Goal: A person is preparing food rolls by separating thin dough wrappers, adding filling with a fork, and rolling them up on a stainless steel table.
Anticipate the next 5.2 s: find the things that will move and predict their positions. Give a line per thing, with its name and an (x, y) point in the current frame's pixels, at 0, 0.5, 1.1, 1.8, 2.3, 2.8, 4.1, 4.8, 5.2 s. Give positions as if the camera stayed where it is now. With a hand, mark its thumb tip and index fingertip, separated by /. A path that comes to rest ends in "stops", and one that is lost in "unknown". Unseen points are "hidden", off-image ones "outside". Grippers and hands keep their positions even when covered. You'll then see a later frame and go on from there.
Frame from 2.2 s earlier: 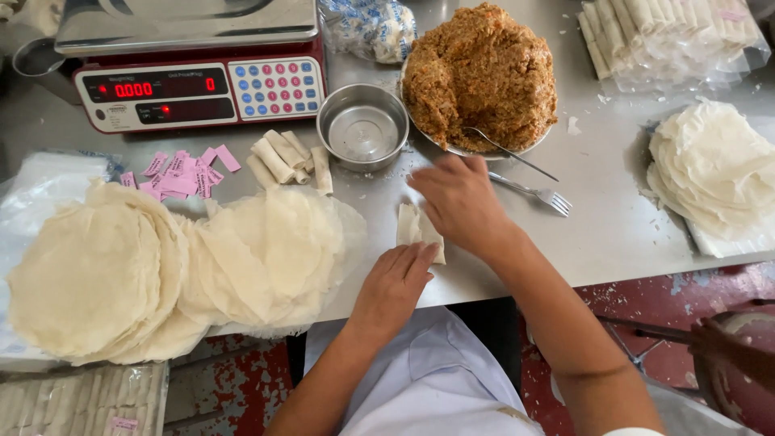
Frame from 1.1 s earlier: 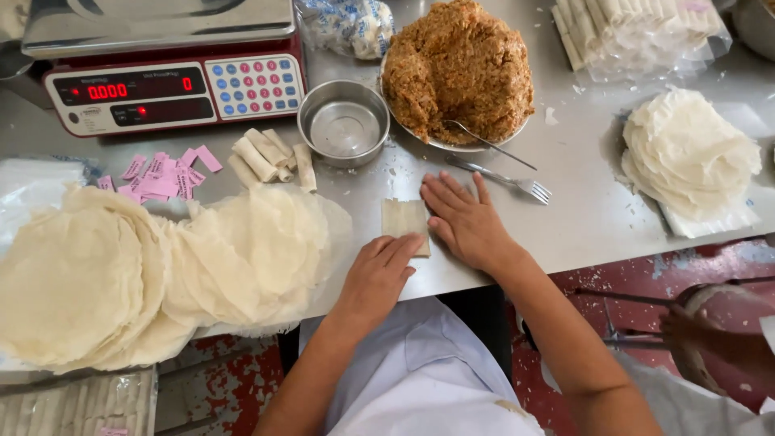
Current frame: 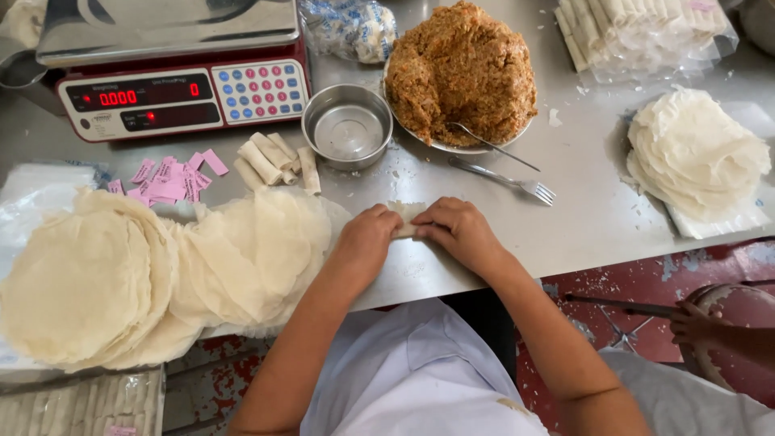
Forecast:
thin dough wrapper / spring roll: (406, 224) (406, 214) (403, 203) (354, 185) (290, 144) stops
thin dough wrapper / spring roll: hidden hidden hidden hidden (291, 251) (284, 254) (402, 245) stops
left hand: (398, 231)/(398, 233) (389, 223)/(394, 218) (391, 201)/(395, 203) (351, 201)/(348, 178) (299, 244)/(284, 246) (280, 235)/(273, 236) (410, 292)/(425, 274) (421, 294)/(420, 271) (418, 295)/(422, 270)
right hand: (412, 230)/(413, 223) (414, 224)/(414, 211) (414, 207)/(414, 198) (430, 261)/(427, 237) (424, 255)/(424, 238) (423, 255)/(423, 239) (407, 226)/(402, 185) (378, 248)/(365, 211) (415, 240)/(413, 198)

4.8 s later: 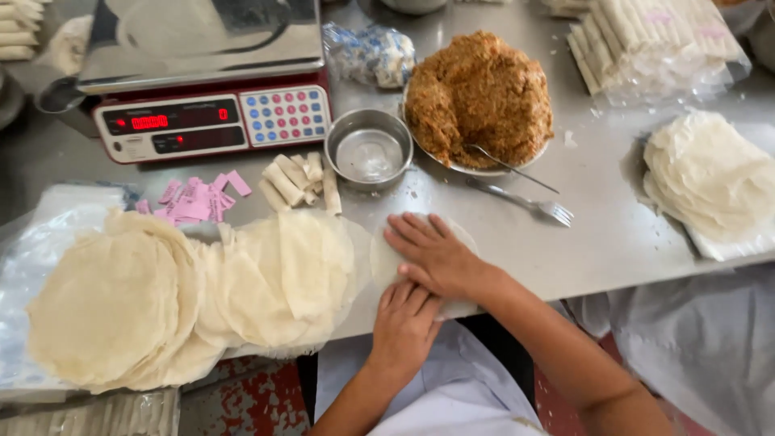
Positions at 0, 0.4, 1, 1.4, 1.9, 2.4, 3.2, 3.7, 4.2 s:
thin dough wrapper / spring roll: (421, 264) (423, 263) (426, 265) (426, 265) (426, 265) (426, 265) (426, 265) (426, 265) (426, 244)
metal serving fork: (511, 167) (511, 167) (506, 129) (511, 159) (502, 167) (504, 167) (469, 280) (465, 245) (501, 158)
small portion of orange-brown filling: hidden hidden hidden hidden hidden (461, 155) (427, 287) (430, 282) hidden
left hand: (443, 316)/(442, 293) (440, 316)/(444, 291) (428, 306)/(435, 281) (441, 302)/(436, 286) (439, 302)/(436, 288) (435, 306)/(433, 279) (432, 308)/(414, 250) (426, 311)/(425, 294) (416, 245)/(417, 232)
right hand: (400, 269)/(386, 231) (437, 261)/(434, 219) (532, 145)/(518, 138) (542, 178)/(523, 166) (516, 178)/(511, 150) (529, 175)/(505, 165) (506, 277)/(484, 280) (491, 250)/(476, 248) (513, 177)/(495, 168)

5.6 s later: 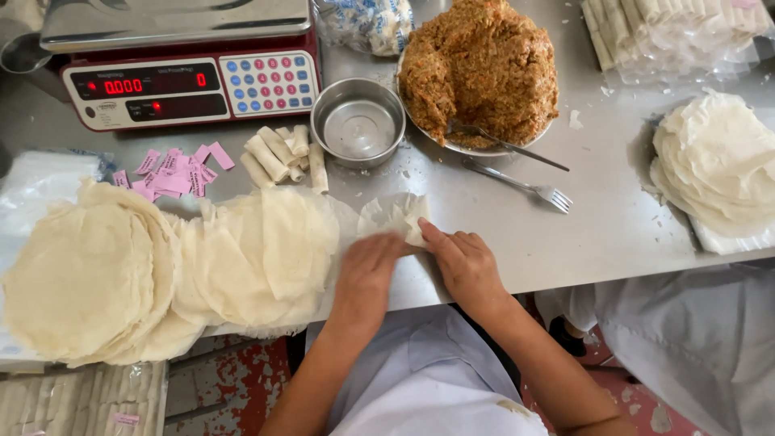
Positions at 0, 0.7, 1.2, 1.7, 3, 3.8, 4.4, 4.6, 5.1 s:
thin dough wrapper / spring roll: (300, 140) (300, 140) (300, 140) (300, 140) (300, 140) (300, 140) (308, 155) (311, 160) (318, 174)
thin dough wrapper / spring roll: (395, 223) (407, 222) (406, 220) (405, 222) (406, 194) (383, 221) (268, 133) (268, 140) (266, 143)
left hand: (400, 256)/(400, 240) (411, 238)/(412, 237) (396, 229)/(398, 230) (396, 228)/(397, 227) (390, 193)/(390, 189) (396, 198)/(401, 175) (281, 141)/(257, 120) (264, 150)/(244, 127) (310, 177)/(309, 172)
right hand: (431, 243)/(424, 229) (421, 243)/(417, 239) (418, 221)/(418, 216) (416, 226)/(413, 216) (418, 188)/(415, 188) (377, 242)/(384, 179) (302, 162)/(280, 128) (289, 135)/(293, 137) (339, 190)/(325, 161)

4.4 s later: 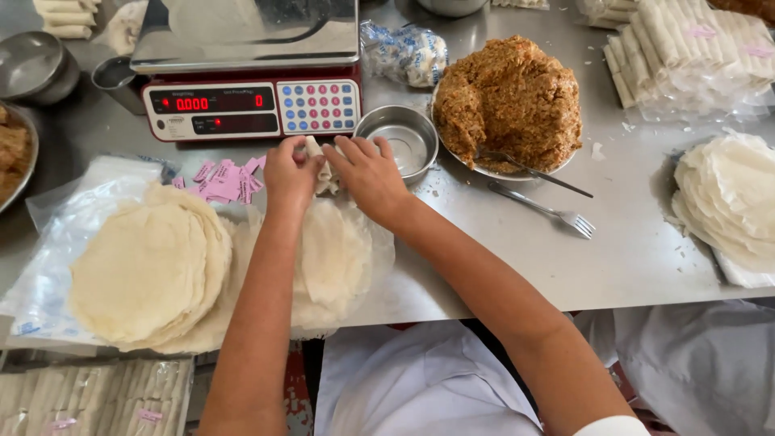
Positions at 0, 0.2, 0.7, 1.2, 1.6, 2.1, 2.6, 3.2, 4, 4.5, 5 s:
thin dough wrapper / spring roll: (352, 171) (355, 176) (362, 190) (392, 215) (394, 225) (365, 221) (354, 175) (344, 163) stops
thin dough wrapper / spring roll: hidden hidden hidden hidden hidden hidden (324, 248) (319, 254) (419, 234) (446, 206) (460, 224)
left hand: (325, 160)/(304, 141) (310, 167)/(294, 146) (356, 192)/(354, 188) (385, 222)/(378, 201) (387, 230)/(380, 211) (363, 224)/(356, 213) (350, 263)/(329, 236) (347, 293)/(329, 281) (433, 223)/(422, 201) (431, 209)/(428, 198) (408, 239)/(426, 233)
right hand: (343, 180)/(327, 149) (334, 155)/(337, 157) (384, 206)/(376, 179) (414, 204)/(402, 202) (411, 216)/(406, 214) (391, 220)/(375, 196) (368, 183)/(359, 166) (353, 254)/(334, 239) (411, 196)/(410, 185) (475, 214)/(483, 201) (496, 252)/(490, 243)

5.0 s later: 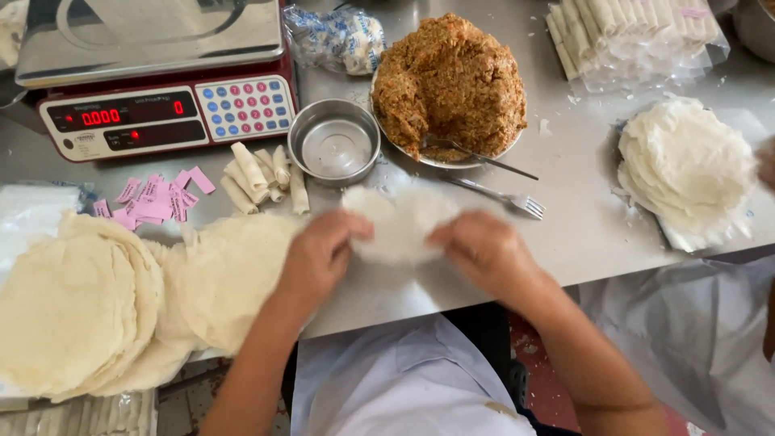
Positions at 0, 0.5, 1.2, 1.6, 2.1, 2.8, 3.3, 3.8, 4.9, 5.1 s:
thin dough wrapper / spring roll: (400, 223) (396, 261) (392, 263) (396, 262) (396, 262) (396, 262) (396, 262) (396, 262) (391, 240) (390, 247)
metal serving fork: (480, 157) (480, 157) (480, 157) (476, 156) (480, 148) (466, 165) (447, 262) (479, 154) stops
small portion of orange-brown filling: hidden hidden hidden hidden hidden (420, 158) (388, 282) (395, 282) hidden hidden
left hand: (352, 242)/(369, 234) (404, 305)/(398, 297) (406, 318)/(411, 298) (410, 310)/(412, 301) (407, 297)/(402, 301) (391, 308)/(391, 298) (381, 300)/(384, 312) (393, 307)/(376, 274) (384, 245)/(386, 234) (394, 285)/(394, 259)
right hand: (439, 248)/(432, 239) (325, 185)/(337, 170) (375, 268)/(358, 224) (480, 167)/(491, 150) (508, 154)/(499, 152) (483, 169)/(469, 167) (487, 259)/(454, 259) (504, 173)/(488, 151) (395, 274)/(397, 252) (401, 282)/(398, 270)

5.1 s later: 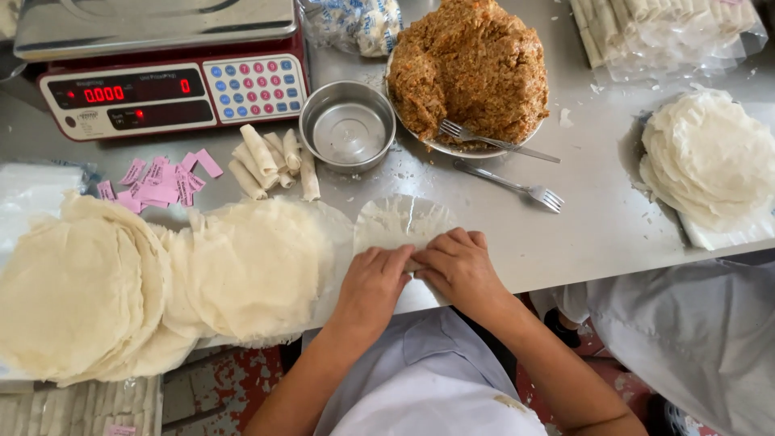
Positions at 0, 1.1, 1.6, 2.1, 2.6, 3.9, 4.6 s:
thin dough wrapper / spring roll: (406, 235) (394, 231) (409, 227) (405, 222) (405, 219) (408, 201) hidden
left hand: (408, 275)/(410, 248) (356, 261)/(357, 256) (405, 246)/(412, 238) (400, 230)/(399, 229) (399, 225)/(401, 225) (389, 209)/(396, 196) (407, 218)/(417, 180)
right hand: (416, 271)/(414, 259) (412, 260)/(406, 250) (412, 259)/(414, 253) (410, 243)/(409, 236) (410, 236)/(411, 223) (419, 205)/(424, 193) (421, 210)/(424, 210)

